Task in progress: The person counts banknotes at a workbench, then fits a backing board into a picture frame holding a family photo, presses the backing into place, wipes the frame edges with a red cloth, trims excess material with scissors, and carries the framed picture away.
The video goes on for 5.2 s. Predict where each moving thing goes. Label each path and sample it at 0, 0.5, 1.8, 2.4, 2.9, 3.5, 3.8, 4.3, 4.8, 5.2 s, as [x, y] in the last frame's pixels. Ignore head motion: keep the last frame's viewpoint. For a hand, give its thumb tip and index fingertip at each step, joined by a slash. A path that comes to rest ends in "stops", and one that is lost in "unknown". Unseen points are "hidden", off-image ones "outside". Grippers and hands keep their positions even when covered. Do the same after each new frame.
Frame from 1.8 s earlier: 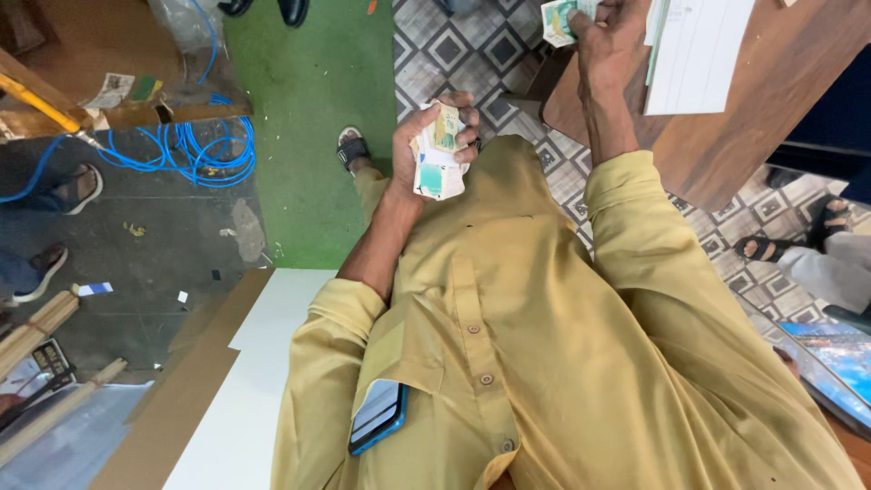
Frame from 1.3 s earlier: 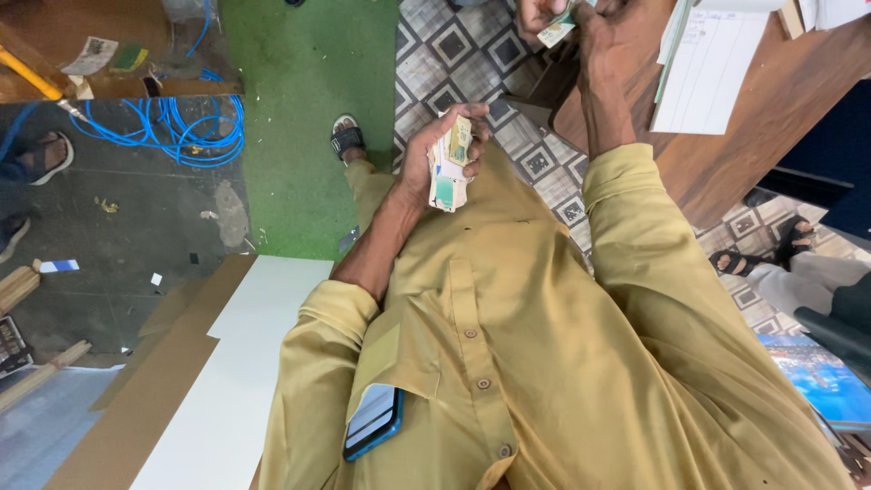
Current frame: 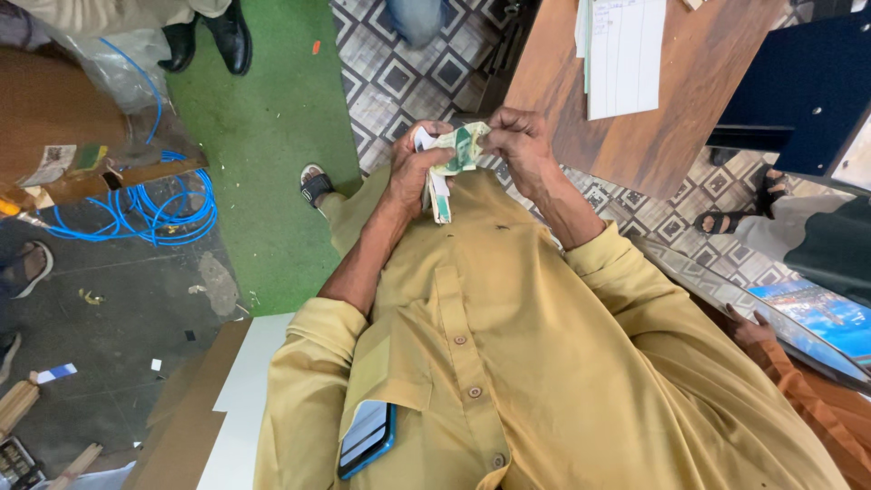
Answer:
wad of banknotes and papers: [437, 184] [433, 175] [452, 170] [462, 169] [468, 173] [470, 191] [457, 214] [425, 260] [417, 273] [413, 265]
green banknote: [460, 146] [480, 126] [543, 19] [569, 16] [573, 21] hidden hidden hidden hidden hidden
left hand: [449, 151]/[447, 132] [444, 140]/[436, 120] [437, 127]/[464, 115] [448, 128]/[488, 119] [466, 132]/[483, 122] [454, 145]/[472, 156] [435, 173]/[458, 178] [406, 226]/[429, 228] [391, 249]/[414, 245] [380, 240]/[417, 240]
right hand: [482, 139]/[492, 137] [512, 101]/[529, 78] outside [597, 8]/outside outside [502, 241]/[484, 161] [483, 223]/[477, 178] [448, 261]/[439, 230] [440, 265]/[433, 242] [429, 262]/[424, 235]

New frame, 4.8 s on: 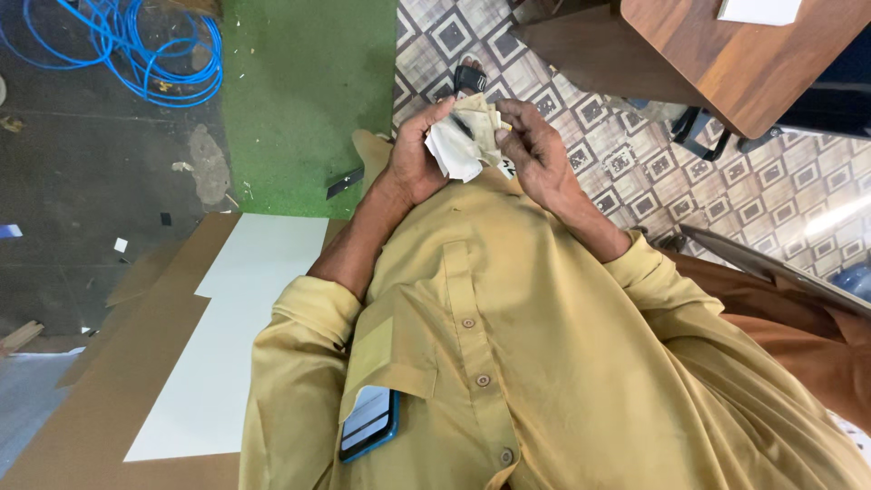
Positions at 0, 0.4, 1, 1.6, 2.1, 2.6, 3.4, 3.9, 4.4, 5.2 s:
wad of banknotes and papers: [467, 139] [462, 131] [456, 123] [447, 135] [462, 132] [499, 107] [247, 164] [56, 253] outside outside
bluish-purple banknote: hidden hidden hidden outside outside [605, 12] hidden hidden hidden hidden
left hand: [446, 97]/[474, 99] [434, 84]/[474, 99] [445, 103]/[462, 103] [428, 86]/[458, 88] [468, 90]/[478, 93] [495, 57]/[500, 44] [206, 145]/[233, 125] [27, 268]/[25, 240] outside outside
right hand: [496, 133]/[492, 106] [483, 128]/[481, 99] [452, 160]/[464, 93] [486, 101]/[487, 81] [473, 147]/[465, 122] [605, 19]/[607, 3] [252, 179]/[203, 176] [60, 262]/[31, 275] outside outside

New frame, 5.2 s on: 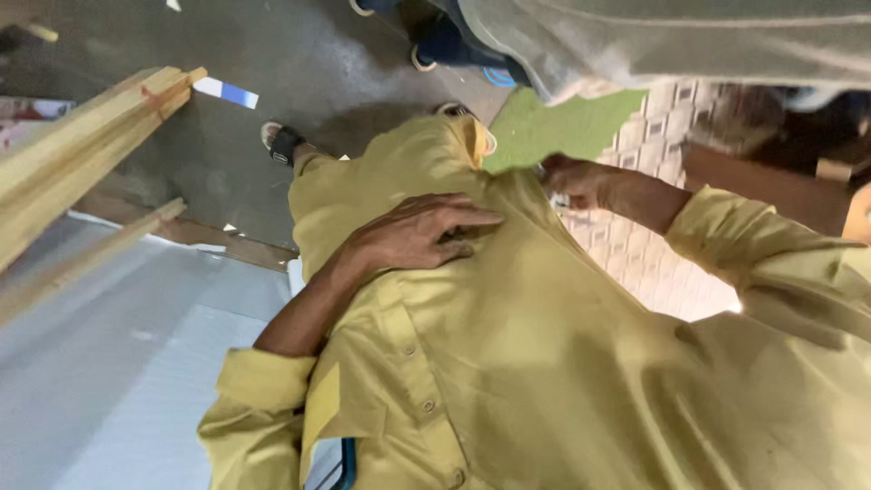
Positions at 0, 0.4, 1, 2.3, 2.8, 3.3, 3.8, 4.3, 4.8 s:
left hand: [469, 256]/[498, 219] [333, 218]/[353, 183] outside unknown
right hand: [531, 188]/[522, 182] [386, 205]/[365, 190] outside unknown

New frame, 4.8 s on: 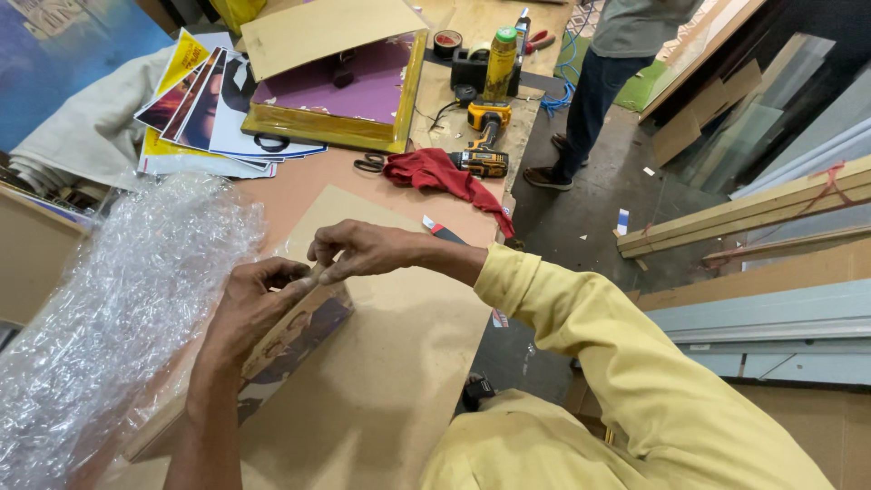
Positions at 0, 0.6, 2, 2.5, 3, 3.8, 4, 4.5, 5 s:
wooden frame with family photo: [265, 354] [242, 360] [256, 362] [258, 351] [245, 360] [251, 365] [252, 365] [303, 395] [296, 396]
left hand: [313, 282]/[307, 274] [306, 280]/[302, 281] [319, 255]/[306, 268] [321, 264]/[309, 259] [318, 251]/[308, 256] [307, 252]/[305, 267] [304, 256]/[306, 271] [400, 347]/[397, 358] [401, 351]/[393, 361]
right hand: [324, 279]/[332, 269] [319, 275]/[326, 267] [327, 250]/[334, 250] [316, 247]/[318, 253] [322, 265]/[316, 251] [332, 243]/[336, 248] [326, 244]/[332, 249] [420, 332]/[426, 327] [407, 342]/[409, 333]

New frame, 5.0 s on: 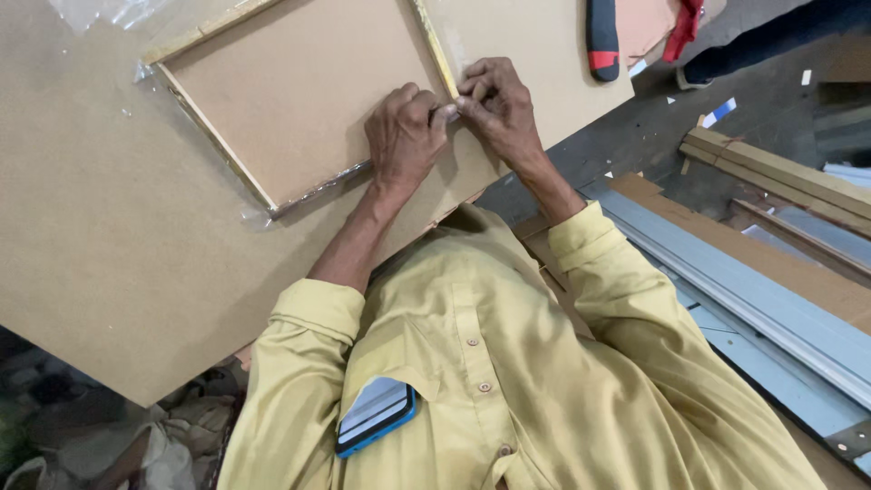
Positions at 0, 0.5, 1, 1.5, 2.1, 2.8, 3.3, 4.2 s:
wooden frame with family photo: [302, 88] [305, 99] [320, 115] [324, 118] [326, 94] [326, 94] [314, 101] [322, 104]
red cloth: [685, 24] [685, 24] [685, 24] [685, 24] outside [655, 3] [510, 120] [467, 136]
left hand: [446, 109]/[430, 115] [441, 92]/[429, 99] [429, 116]/[411, 113] [418, 94]/[408, 103] [445, 152]/[415, 104] [467, 174]/[408, 106] [468, 184]/[412, 107] [402, 218]/[319, 156]
right hand: [458, 102]/[468, 94] [444, 158]/[449, 111] [453, 144]/[447, 110] [443, 111]/[453, 110] outside outside [472, 91]/[459, 81] [407, 133]/[407, 126]

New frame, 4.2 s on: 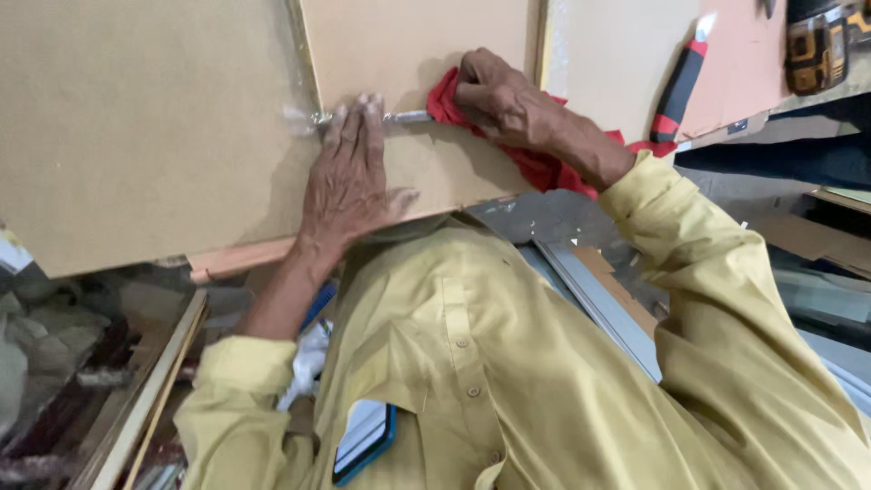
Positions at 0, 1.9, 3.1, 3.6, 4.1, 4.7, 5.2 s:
wooden frame with family photo: [422, 41] outside hidden outside outside [465, 50] [465, 62]
red cloth: [524, 143] [650, 98] stops
left hand: [426, 194]/[382, 93] outside unknown
right hand: [465, 115]/[471, 108] outside unknown

